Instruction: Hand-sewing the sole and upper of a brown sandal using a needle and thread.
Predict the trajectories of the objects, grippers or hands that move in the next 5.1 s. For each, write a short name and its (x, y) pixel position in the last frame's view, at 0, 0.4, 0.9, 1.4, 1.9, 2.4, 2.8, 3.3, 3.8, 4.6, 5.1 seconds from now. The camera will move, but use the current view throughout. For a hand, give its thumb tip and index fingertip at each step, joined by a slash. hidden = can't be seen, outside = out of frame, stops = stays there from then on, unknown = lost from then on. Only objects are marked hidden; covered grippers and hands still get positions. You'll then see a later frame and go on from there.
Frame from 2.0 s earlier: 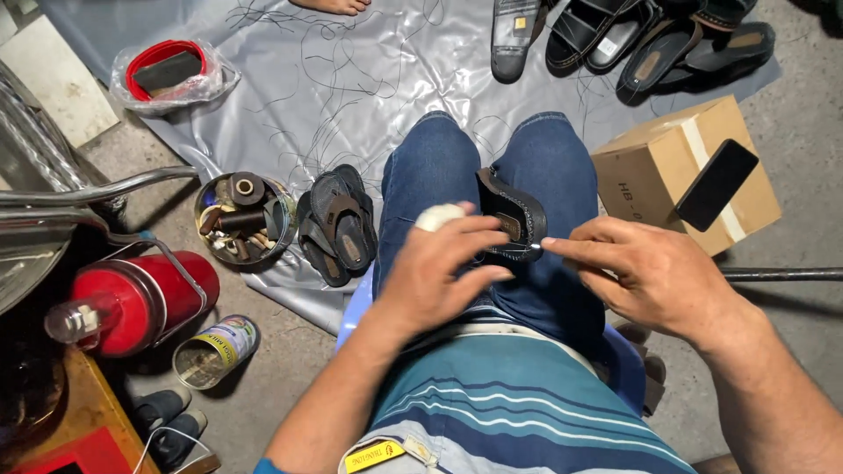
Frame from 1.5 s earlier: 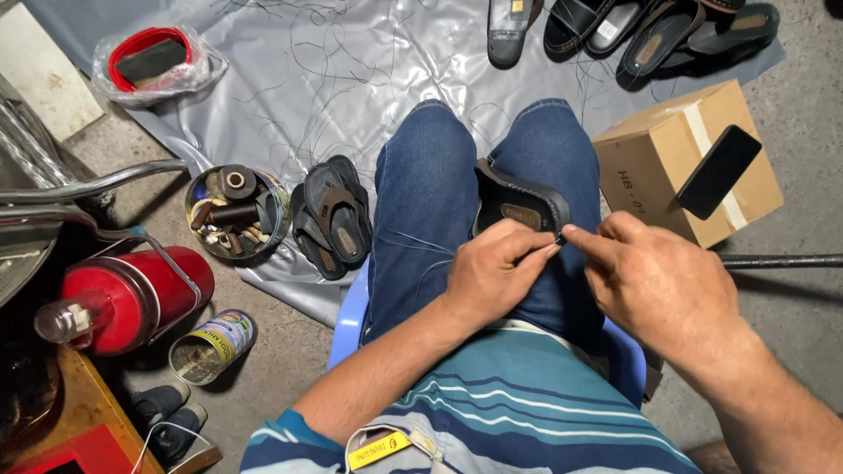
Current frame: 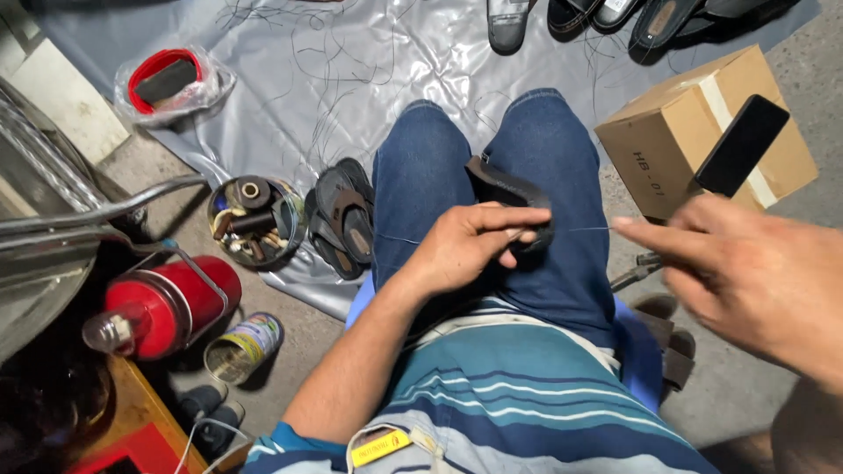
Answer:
brown sandal with black sole: (511, 198) (505, 206) (499, 203) (507, 208) (505, 206) (508, 199) (503, 205) (495, 197) (493, 203) (509, 207) (501, 195)
brass-handled stitching awl: (603, 229) (602, 236) (525, 251) (793, 177) (601, 231) (612, 247) (543, 224) hidden hidden hidden (536, 233)
sewing thread: (569, 230) (535, 239) (489, 252) (572, 214) (541, 240) (457, 229) (401, 222) (399, 239) (396, 247) (509, 251) (453, 248)
left hand: (520, 236)/(543, 216) (504, 266)/(505, 203) (495, 274)/(496, 208) (482, 261)/(493, 247) (504, 311)/(516, 243) (548, 280)/(545, 224) (261, 217)/(211, 193) (515, 250)/(515, 238) (528, 248)/(528, 238) (478, 270)/(484, 267) (502, 247)/(527, 223)
right hand: (681, 260)/(633, 225) (572, 243)/(567, 244) (532, 260)/(513, 251) (842, 129)/(821, 77) (577, 243)/(564, 233) (582, 262)/(578, 262) (593, 253)/(549, 223) (585, 248)/(547, 229) (588, 258)/(560, 221) (586, 255)/(561, 234) (571, 258)/(549, 232)

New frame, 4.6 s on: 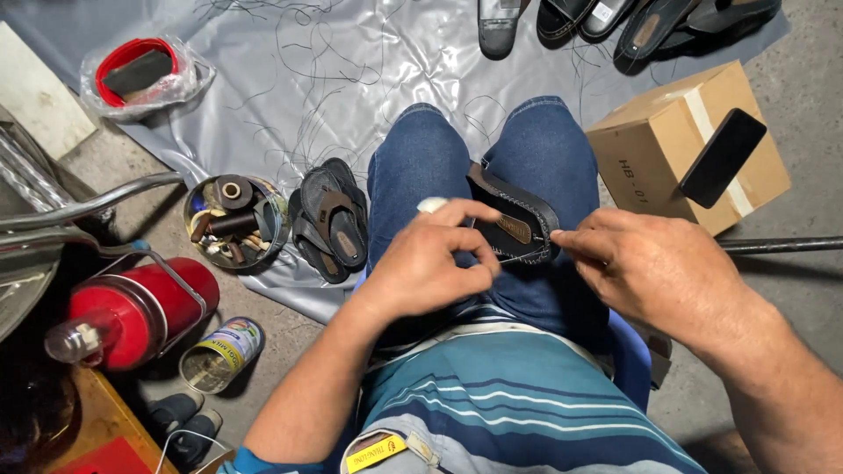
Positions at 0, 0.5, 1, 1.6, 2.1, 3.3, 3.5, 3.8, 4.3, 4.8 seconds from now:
brown sandal with black sole: (514, 215) (507, 202) (509, 211) (505, 218) (509, 216) (505, 218) (504, 211) (501, 208) stops
brass-handled stitching awl: hidden (540, 240) (613, 244) (660, 233) (596, 232) (536, 236) (538, 237) hidden hidden hidden
sewing thread: (514, 258) (457, 255) (404, 253) (510, 245) (538, 243) (502, 239) (415, 245) (406, 237) (404, 228) (394, 241)
left hand: (482, 278)/(489, 275) (507, 254)/(533, 231) (507, 255)/(526, 212) (482, 242)/(489, 217) (467, 357)/(486, 361) (478, 250)/(491, 224) (523, 263)/(519, 244) (535, 256)/(535, 244) (531, 256)/(534, 247) (524, 251)/(536, 243)
right hand: (587, 263)/(562, 241) (574, 265)/(552, 240) (577, 258)/(566, 251) (655, 176)/(650, 176) (568, 241)/(562, 230) (588, 253)/(547, 238) (592, 255)/(553, 238) (586, 253)/(564, 228) (578, 245)/(558, 226) (577, 253)/(554, 234)

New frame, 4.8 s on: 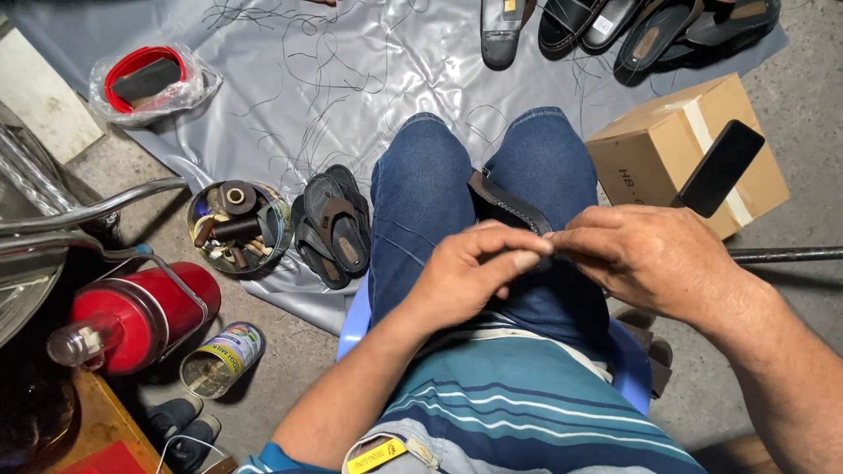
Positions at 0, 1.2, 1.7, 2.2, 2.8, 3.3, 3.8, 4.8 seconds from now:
brown sandal with black sole: (508, 211) (510, 216) (515, 216) (509, 216) (495, 221) (513, 183) (498, 175) (502, 185)
brass-handled stitching awl: hidden (593, 239) (808, 168) (580, 238) (559, 233) (596, 246) (597, 241) (541, 245)
sewing thread: (402, 246) (506, 248) (583, 216) (528, 248) hidden hidden hidden (487, 255)
left hand: (531, 259)/(543, 251) (504, 272)/(502, 203) (498, 256)/(504, 242) (476, 304)/(495, 265) (521, 277)/(476, 216) (544, 283)/(514, 203) (532, 286)/(538, 275) (452, 269)/(445, 247)
right hand: (584, 263)/(561, 243) (572, 244)/(556, 263) outside (556, 251)/(545, 246) (526, 241)/(543, 253) (557, 249)/(576, 261) (562, 266)/(575, 266) (597, 271)/(550, 242)

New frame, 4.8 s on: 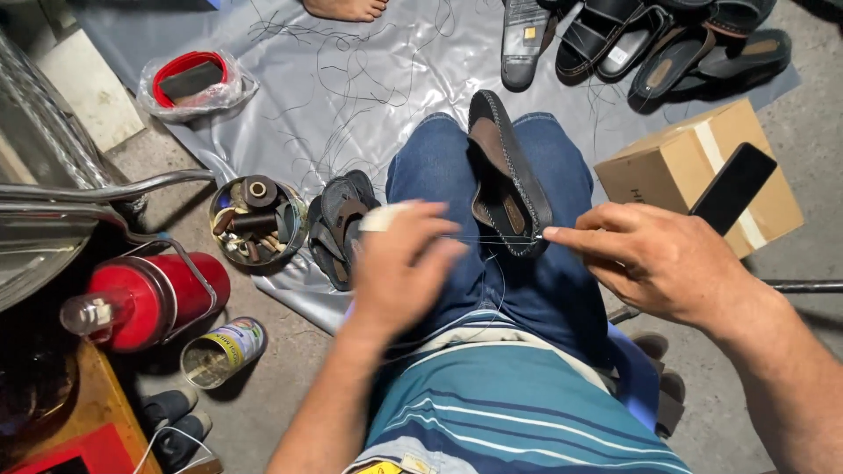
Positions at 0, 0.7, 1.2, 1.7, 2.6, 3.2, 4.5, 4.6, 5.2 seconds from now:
brown sandal with black sole: (507, 175) (505, 156) (514, 167) (512, 150) (535, 149) (540, 164) (552, 174) (588, 166) (544, 160)
brass-handled stitching awl: (541, 237) (547, 233) (551, 230) (576, 232) (629, 236) (633, 279) (672, 222) (681, 218) (643, 252)
sewing thread: (490, 240) (420, 243) (522, 247) hidden hidden hidden (591, 251) (601, 245) (521, 241)
left hand: (457, 252)/(451, 231) (544, 239)/(546, 227) (492, 259)/(490, 260) (529, 251)/(553, 209) (563, 250)/(572, 211) (537, 279)/(537, 218) (466, 318)/(484, 261) (523, 276)/(545, 277) (578, 276)/(569, 221)
right hand: (594, 264)/(550, 234) (589, 252)/(570, 215) (588, 253)/(568, 226) (588, 257)/(569, 228) (596, 242)/(599, 256) (593, 289)/(591, 290) (642, 228)/(632, 225) (648, 229)/(639, 223) (604, 274)/(612, 271)

